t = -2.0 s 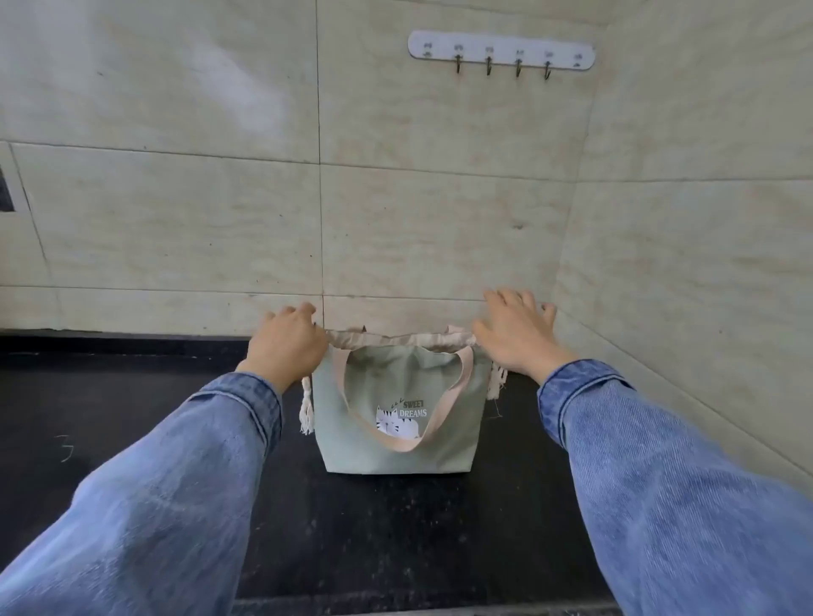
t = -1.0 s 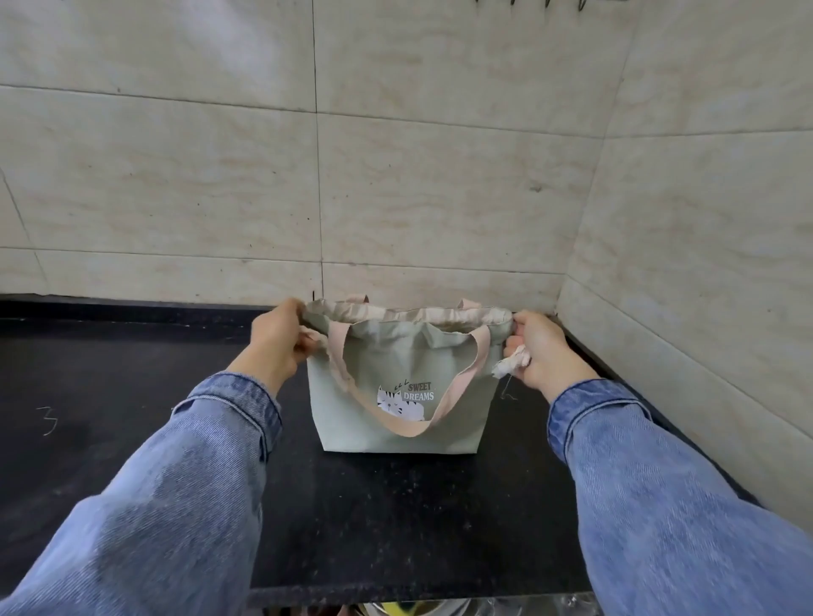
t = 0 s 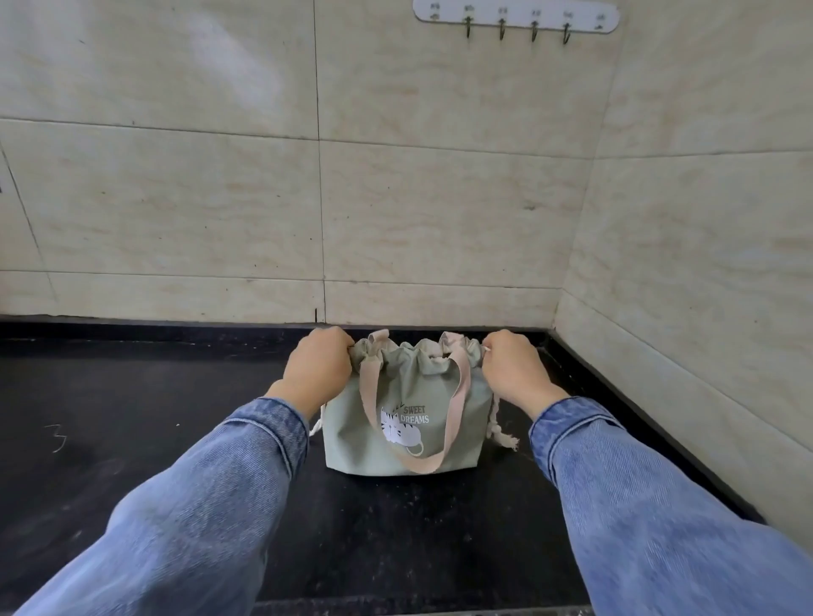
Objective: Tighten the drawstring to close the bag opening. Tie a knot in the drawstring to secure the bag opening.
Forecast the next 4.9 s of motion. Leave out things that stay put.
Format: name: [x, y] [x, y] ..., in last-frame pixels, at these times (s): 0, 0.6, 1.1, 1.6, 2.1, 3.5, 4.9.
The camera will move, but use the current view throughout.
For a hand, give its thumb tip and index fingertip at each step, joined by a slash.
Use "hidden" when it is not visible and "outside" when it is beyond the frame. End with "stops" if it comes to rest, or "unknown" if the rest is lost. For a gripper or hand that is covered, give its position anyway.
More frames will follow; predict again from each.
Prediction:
left hand: [332, 354]/[341, 369] [274, 369]/[284, 370] [371, 312]/[379, 300] [473, 312]/[460, 327] [433, 279]/[421, 294] [399, 279]/[400, 306] [372, 293]/[387, 311]
right hand: [498, 356]/[493, 368] [559, 367]/[557, 364] [511, 322]/[499, 327] [462, 273]/[458, 266] [420, 348]/[396, 316] [417, 347]/[410, 339] [441, 320]/[444, 322]

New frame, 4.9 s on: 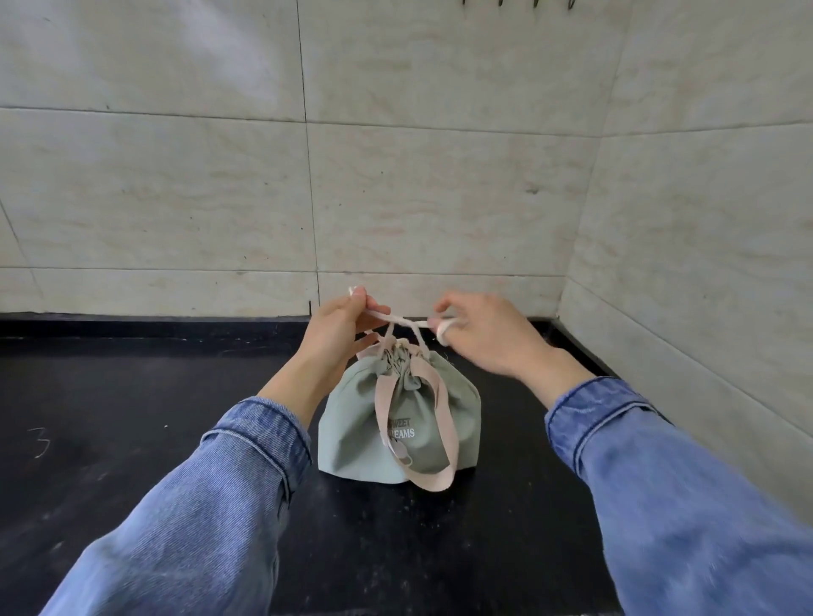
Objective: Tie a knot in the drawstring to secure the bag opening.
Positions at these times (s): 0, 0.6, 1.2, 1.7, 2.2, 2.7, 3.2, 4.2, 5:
left hand: [360, 287]/[376, 307] [354, 302]/[368, 325] [428, 359]/[416, 361] [414, 331]/[417, 361] [398, 321]/[411, 353] [399, 322]/[407, 333] [400, 356]/[402, 340] [391, 330]/[393, 343] [374, 344]/[367, 363]
right hand: [435, 316]/[438, 317] [488, 358]/[493, 359] [458, 299]/[451, 299] [435, 355]/[405, 326] [420, 341]/[412, 327] [455, 313]/[459, 314] [422, 351]/[405, 344] [423, 332]/[427, 341] [472, 332]/[466, 331]

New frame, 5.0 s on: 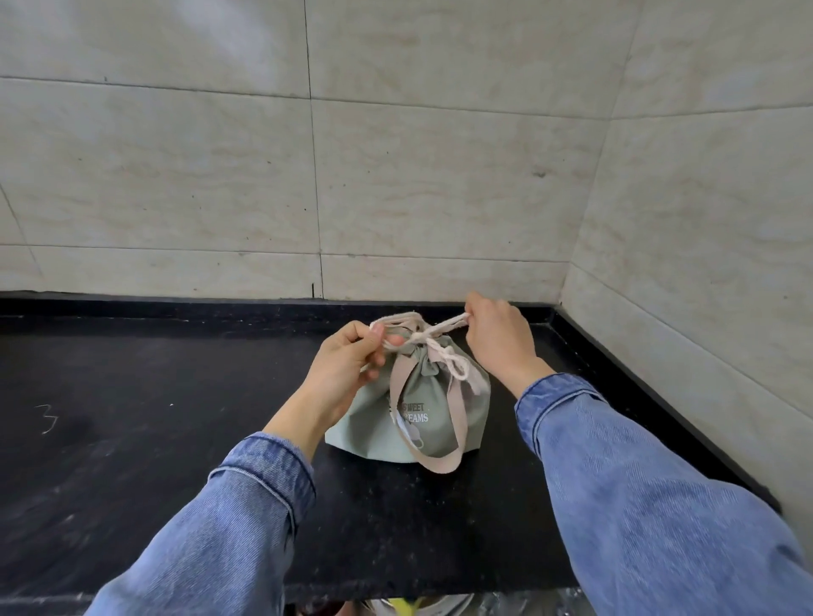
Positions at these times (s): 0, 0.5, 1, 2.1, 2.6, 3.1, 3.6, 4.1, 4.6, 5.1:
left hand: [383, 325]/[377, 343] [387, 306]/[391, 321] [422, 309]/[411, 344] [402, 338]/[405, 333] [398, 334]/[403, 329] [396, 326]/[384, 333] [396, 329]/[382, 342] [398, 331]/[381, 342] [401, 334]/[385, 346] [402, 340]/[388, 351]
right hand: [480, 315]/[474, 313] [452, 295]/[453, 299] [435, 296]/[434, 280] [428, 328]/[414, 318] [416, 344]/[401, 343] [413, 340]/[406, 343] [413, 338]/[404, 337] [415, 330]/[407, 339] [410, 325]/[420, 328] [428, 325]/[423, 324]

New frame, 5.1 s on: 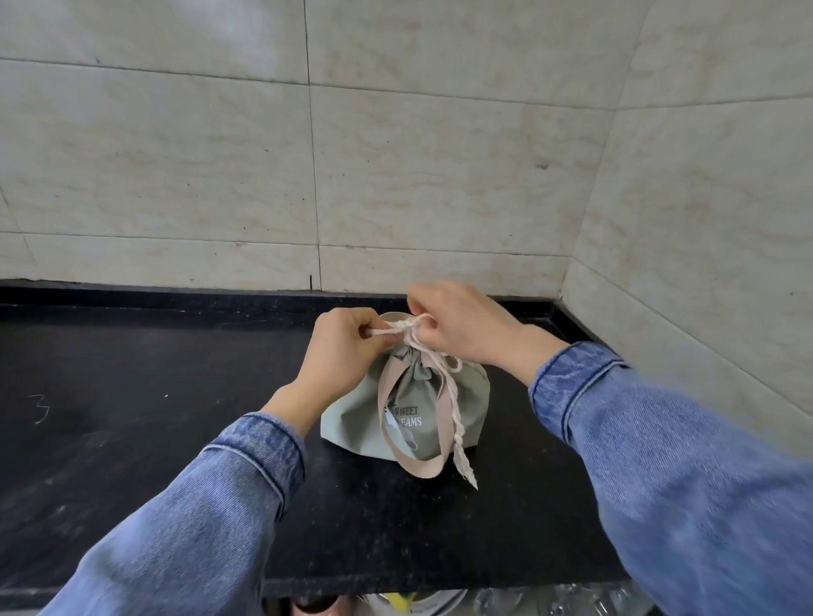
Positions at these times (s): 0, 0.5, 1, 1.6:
left hand: [399, 334]/[385, 345] [402, 338]/[386, 347] [399, 341]/[390, 355] [398, 362]/[385, 376]
right hand: [426, 319]/[420, 317] [437, 304]/[431, 310] [461, 290]/[453, 297] [481, 304]/[469, 296]

